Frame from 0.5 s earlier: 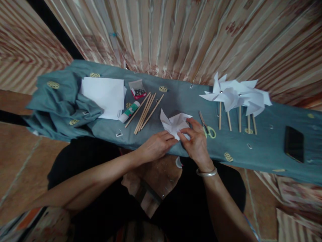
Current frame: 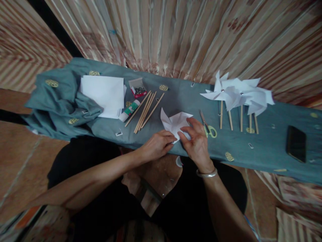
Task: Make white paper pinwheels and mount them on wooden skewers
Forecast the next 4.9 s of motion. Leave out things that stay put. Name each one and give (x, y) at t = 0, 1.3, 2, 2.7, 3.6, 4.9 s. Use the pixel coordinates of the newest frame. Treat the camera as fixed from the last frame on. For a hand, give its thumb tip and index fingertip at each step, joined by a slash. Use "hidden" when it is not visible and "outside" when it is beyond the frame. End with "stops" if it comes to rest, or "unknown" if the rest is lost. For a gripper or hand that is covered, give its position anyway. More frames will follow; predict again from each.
white paper pinwheel: (177, 128) (176, 127) (176, 127) (172, 129) (169, 120) (171, 114)
left hand: (173, 145)/(177, 144) (172, 143)/(177, 143) (172, 143)/(177, 143) (156, 139)/(158, 137) (162, 114)/(169, 118) (171, 117)/(168, 114)
right hand: (179, 132)/(179, 131) (178, 133)/(175, 133) (179, 137)/(171, 129) (178, 138)/(172, 129) (175, 129)/(168, 123) (172, 130)/(168, 118)

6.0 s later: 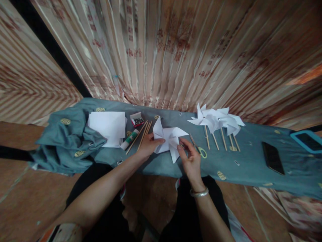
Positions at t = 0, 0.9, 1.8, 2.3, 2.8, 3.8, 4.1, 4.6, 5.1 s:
white paper pinwheel: (168, 140) (167, 141) (176, 139) (173, 139) stops
left hand: (166, 140)/(164, 137) (168, 142)/(165, 139) (175, 140)/(172, 138) (172, 142)/(170, 140) stops
right hand: (178, 146)/(179, 139) (167, 143)/(170, 140) (177, 141)/(178, 140) (173, 141)/(174, 141) (172, 144)/(173, 139) stops

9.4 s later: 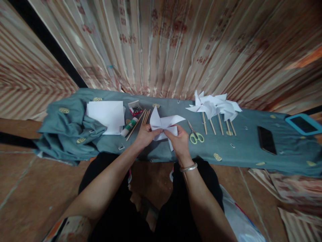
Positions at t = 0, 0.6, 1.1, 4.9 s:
white paper pinwheel: (164, 128) (163, 128) (164, 127) (114, 93)
left hand: (164, 131)/(162, 129) (163, 131)/(162, 130) (162, 130)/(160, 131) (115, 92)/(117, 97)

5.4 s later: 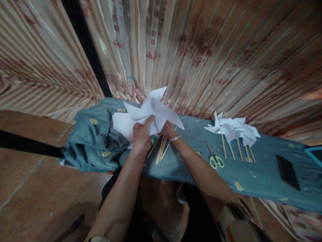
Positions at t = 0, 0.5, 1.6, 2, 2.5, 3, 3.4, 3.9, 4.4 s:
white paper pinwheel: (153, 114) (154, 114) (153, 113) (158, 115) (171, 123) (174, 125) (176, 127) (189, 136) (189, 138)
small metal thumbtack: hidden hidden hidden (179, 136) (183, 142) (187, 147) (189, 149) (198, 146) (191, 142)
left hand: (158, 115)/(153, 116) (158, 115)/(154, 116) (157, 114)/(153, 116) (163, 117)/(158, 117) (175, 125)/(169, 123) (178, 127)/(172, 125) (180, 129)/(174, 127) (189, 139)/(187, 138) (190, 142)/(189, 143)
right hand: (152, 123)/(150, 120) (151, 123)/(151, 122) (159, 122)/(157, 123) (180, 137)/(179, 139) (188, 148)/(185, 149) (187, 149)/(187, 148) (191, 149)/(190, 150) (201, 146)/(199, 148) (195, 144)/(192, 145)

